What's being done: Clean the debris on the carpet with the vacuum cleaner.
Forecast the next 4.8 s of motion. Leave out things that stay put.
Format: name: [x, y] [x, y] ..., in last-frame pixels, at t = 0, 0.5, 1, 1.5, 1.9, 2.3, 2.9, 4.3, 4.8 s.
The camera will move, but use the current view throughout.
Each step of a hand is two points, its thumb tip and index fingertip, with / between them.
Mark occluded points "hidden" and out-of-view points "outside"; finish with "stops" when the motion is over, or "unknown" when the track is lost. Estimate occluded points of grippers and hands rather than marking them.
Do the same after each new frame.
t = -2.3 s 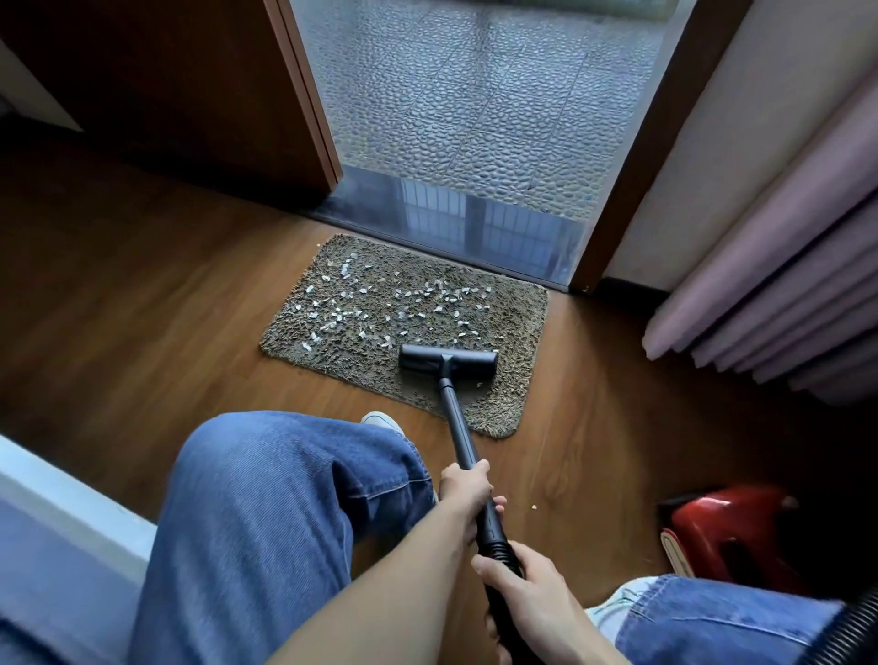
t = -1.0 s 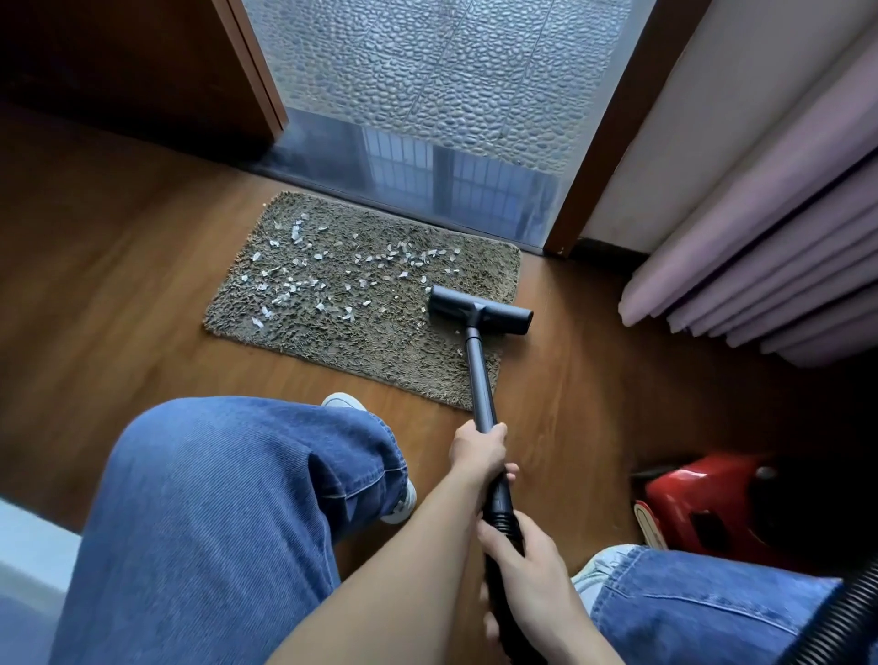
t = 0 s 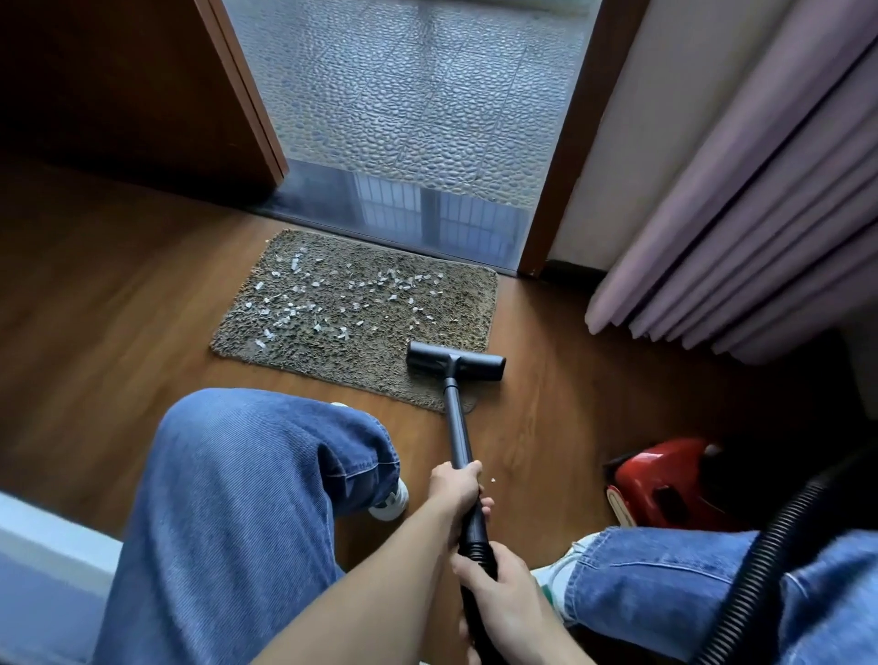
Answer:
black vacuum wand with floor nozzle and hose: [458, 432] [452, 416] [441, 366] [396, 309] [316, 364] [259, 368] [229, 350] [289, 370] [257, 369]
left hand: [478, 470]/[474, 479] [472, 451]/[469, 460] [459, 399]/[458, 408] [421, 340]/[422, 345] [358, 388]/[358, 399] [312, 382]/[315, 396] [268, 377]/[269, 387] [321, 400]/[326, 414] [291, 396]/[295, 409]
right hand: [451, 563]/[461, 575] [452, 533]/[457, 545] [439, 463]/[443, 466] [410, 377]/[416, 384] [330, 443]/[346, 453] [309, 442]/[300, 445] [239, 420]/[241, 426] [294, 449]/[295, 449] [270, 442]/[274, 448]

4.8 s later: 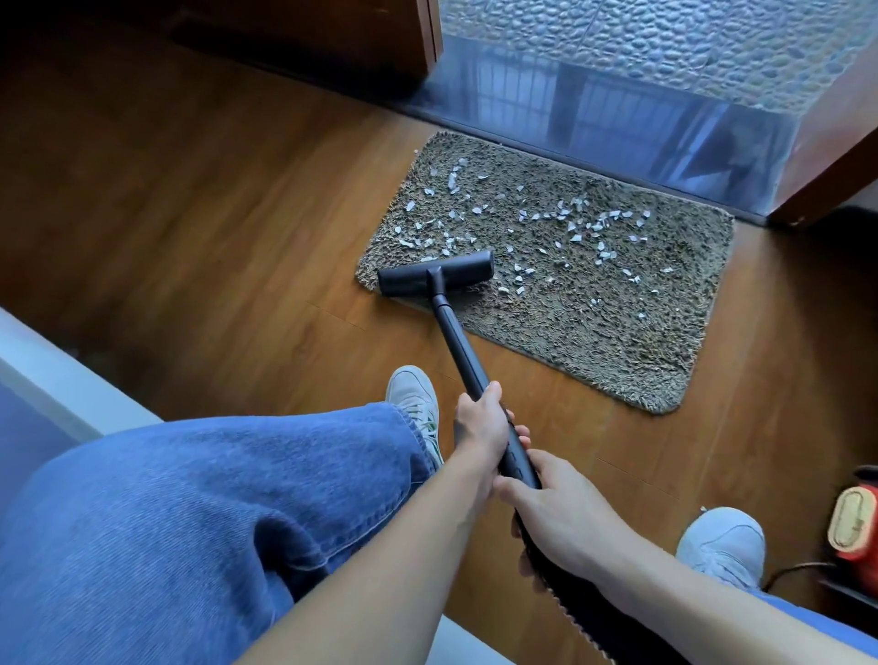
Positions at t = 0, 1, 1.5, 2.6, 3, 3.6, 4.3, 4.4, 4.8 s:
black vacuum wand with floor nozzle and hose: [462, 354] [484, 353] [568, 404] [549, 388] [571, 383] [622, 352] [553, 405] [551, 392] [521, 314]
left hand: [495, 390]/[497, 406] [520, 390]/[520, 407] [594, 449]/[592, 464] [575, 433]/[573, 448] [595, 428]/[589, 442] [638, 388]/[629, 401] [573, 444]/[568, 457] [569, 430]/[565, 444] [539, 350]/[537, 367]
right hand: [502, 480]/[505, 487] [523, 482]/[526, 486] [598, 559]/[595, 557] [579, 538]/[575, 538] [597, 530]/[593, 532] [624, 467]/[618, 474] [578, 546]/[574, 544] [575, 527]/[571, 526] [535, 421]/[537, 435]

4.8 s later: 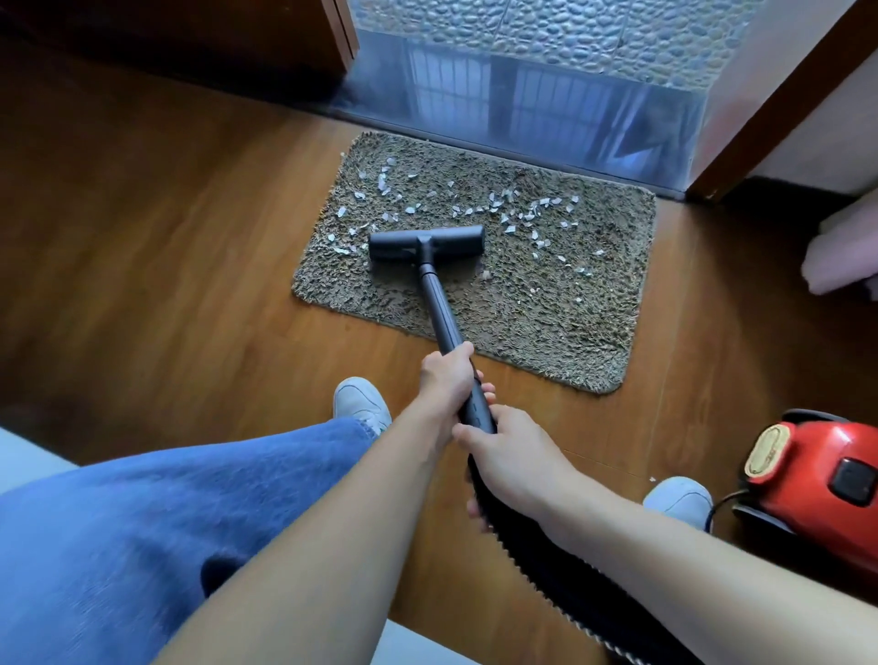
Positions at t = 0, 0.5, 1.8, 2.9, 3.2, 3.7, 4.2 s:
black vacuum wand with floor nozzle and hose: [443, 318] [423, 308] [490, 405] [524, 304] [524, 356] [552, 360] [569, 318]
left hand: [470, 350]/[470, 367] [464, 342]/[462, 357] [512, 477]/[491, 457] [537, 373]/[529, 374] [537, 435]/[527, 436] [564, 429]/[554, 430] [586, 386]/[552, 348]
right hand: [461, 427]/[465, 440] [447, 412]/[455, 429] [479, 583]/[484, 550] [499, 432]/[491, 438] [492, 496]/[494, 489] [518, 503]/[504, 514] [546, 429]/[536, 450]

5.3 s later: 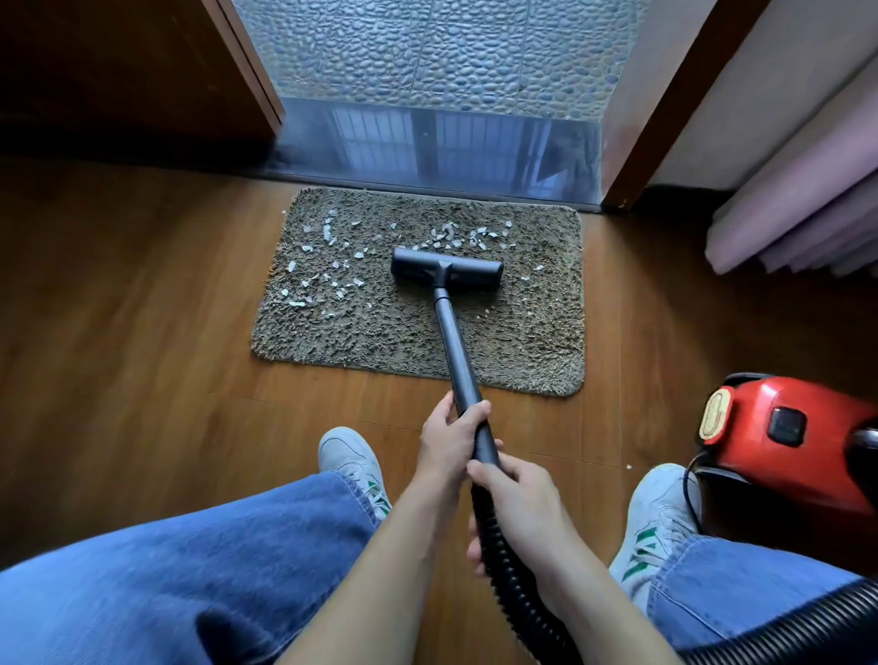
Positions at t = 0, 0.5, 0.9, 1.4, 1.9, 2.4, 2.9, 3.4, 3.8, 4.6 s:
black vacuum wand with floor nozzle and hose: [457, 357] [453, 370] [486, 423] [511, 378] [532, 338] [500, 395] [514, 417] [530, 379] [545, 329] [484, 407]
left hand: [489, 408]/[483, 408] [495, 423]/[485, 416] [510, 477]/[502, 463] [533, 437]/[509, 406] [532, 400]/[523, 392] [531, 440]/[514, 430] [545, 462]/[529, 465] [555, 435]/[547, 440] [538, 405]/[526, 399] [505, 447]/[496, 452]
right hand: [474, 467]/[464, 480] [479, 493]/[470, 502] [477, 597]/[473, 606] [494, 502]/[490, 501] [524, 420]/[513, 428] [511, 530]/[508, 545] [497, 583]/[493, 582] [524, 491]/[514, 496] [545, 399]/[537, 421] [481, 563]/[480, 555]

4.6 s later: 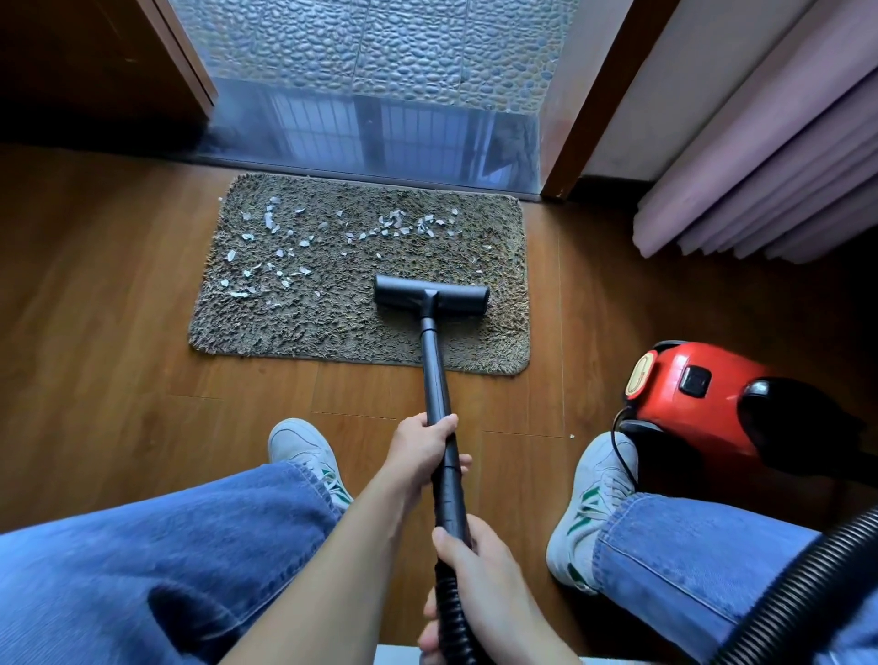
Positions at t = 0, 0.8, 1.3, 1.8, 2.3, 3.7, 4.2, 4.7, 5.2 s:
black vacuum wand with floor nozzle and hose: [435, 381] [500, 301] [500, 359] [454, 436] [455, 371] [499, 338] [490, 371] [459, 399] [466, 383]
left hand: [457, 420]/[449, 426] [525, 333]/[514, 340] [522, 401]/[513, 406] [482, 479]/[478, 487] [479, 410]/[471, 418] [514, 377]/[508, 387] [511, 418]/[505, 426] [479, 445]/[474, 459] [484, 430]/[477, 442]
right hand: [435, 525]/[434, 519] [499, 383]/[512, 353] [510, 454]/[510, 423] [479, 572]/[482, 512] [460, 482]/[474, 438] [500, 431]/[507, 391] [490, 479]/[501, 435] [472, 521]/[484, 467] [480, 503]/[489, 456]

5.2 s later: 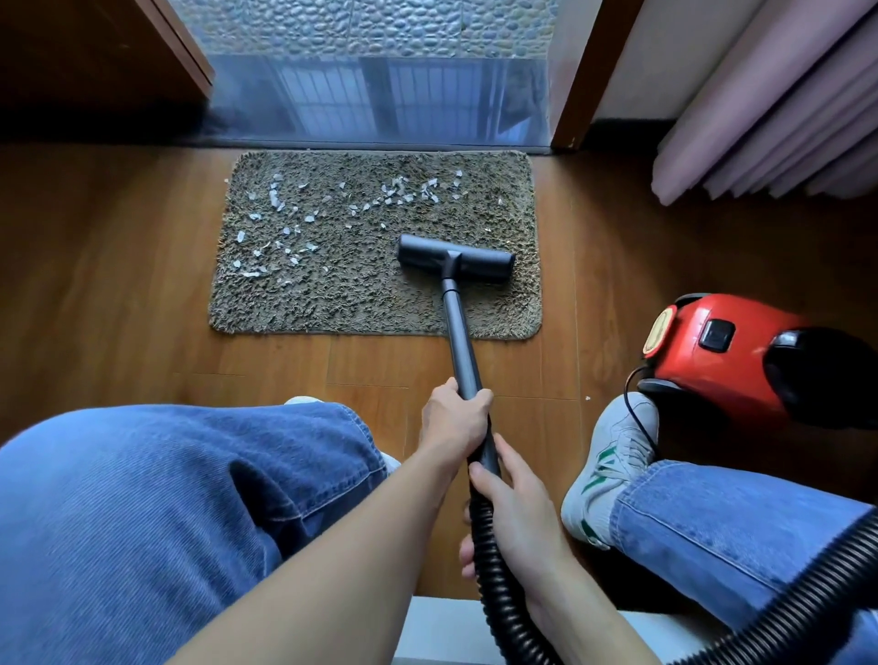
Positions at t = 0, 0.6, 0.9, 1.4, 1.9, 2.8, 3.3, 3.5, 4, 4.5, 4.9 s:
black vacuum wand with floor nozzle and hose: [461, 347] [498, 235] [502, 233] [460, 330] [359, 375] [280, 284] [250, 233] [256, 241] [279, 312] [238, 357] [226, 324]
left hand: [483, 394]/[477, 405] [510, 276]/[502, 284] [515, 270]/[508, 278] [482, 382]/[478, 391] [400, 417]/[409, 432] [333, 324]/[337, 319] [297, 261]/[295, 257] [305, 266]/[304, 265] [338, 338]/[333, 343] [295, 378]/[295, 386] [275, 353]/[279, 358]
right hand: [474, 463]/[485, 418] [488, 313]/[491, 287] [489, 303]/[486, 281] [457, 443]/[473, 391] [399, 502]/[411, 437] [313, 352]/[297, 319] [286, 286]/[276, 285] [292, 301]/[282, 296] [325, 396]/[323, 355] [284, 450]/[294, 399] [266, 416]/[277, 369]

